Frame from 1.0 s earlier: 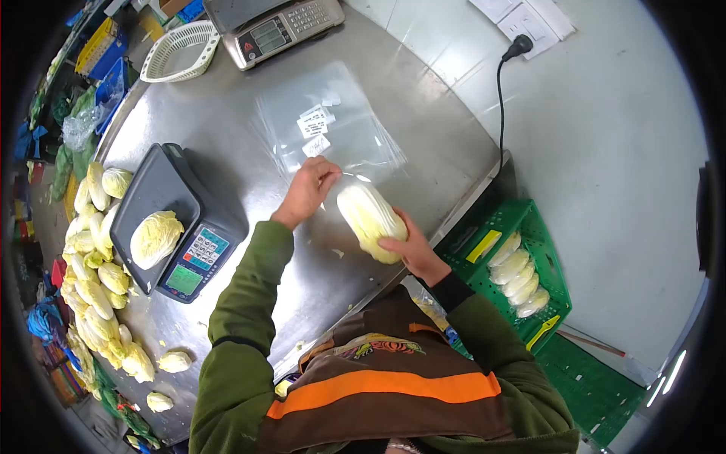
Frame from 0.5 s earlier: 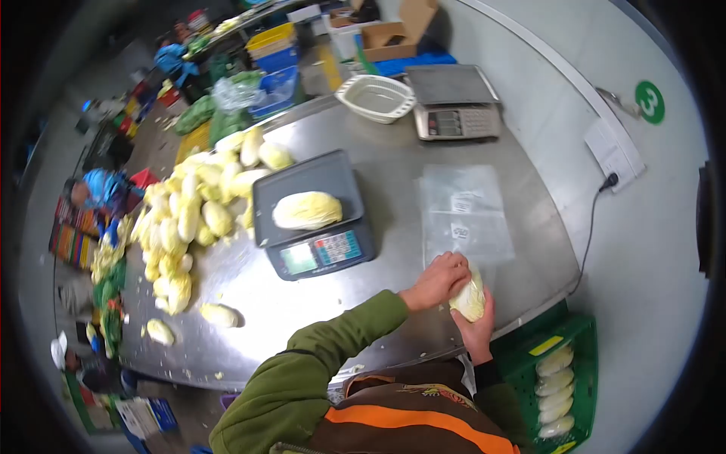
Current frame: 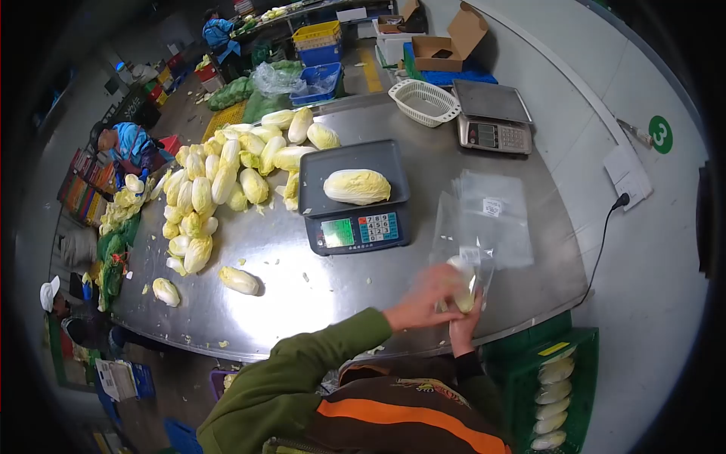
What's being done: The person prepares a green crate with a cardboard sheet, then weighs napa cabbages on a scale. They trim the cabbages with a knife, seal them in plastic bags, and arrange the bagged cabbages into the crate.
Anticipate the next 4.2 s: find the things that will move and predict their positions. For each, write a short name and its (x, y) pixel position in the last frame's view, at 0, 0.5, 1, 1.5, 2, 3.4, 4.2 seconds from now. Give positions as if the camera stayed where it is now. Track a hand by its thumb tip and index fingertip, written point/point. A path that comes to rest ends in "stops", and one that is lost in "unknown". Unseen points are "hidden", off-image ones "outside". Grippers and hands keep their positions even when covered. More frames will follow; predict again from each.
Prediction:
pale napa cabbage: (461, 284) (395, 297) (385, 290) (393, 302) (384, 308) (384, 316) (382, 332)
clear plastic bag with label: (464, 250) (399, 270) (380, 297) (393, 315) (384, 334) (385, 339) (380, 341)
left hand: (460, 311)/(463, 282) (381, 303)/(364, 286) (361, 329)/(341, 303) (385, 351)/(367, 324) (361, 372)/(359, 373) (354, 383)/(355, 380) (338, 362)/(333, 363)
right hand: (451, 297)/(469, 284) (400, 299)/(401, 294) (377, 299)/(402, 281) (380, 317)/(402, 302) (377, 323)/(398, 298) (405, 418)/(405, 413) (431, 358)/(432, 359)

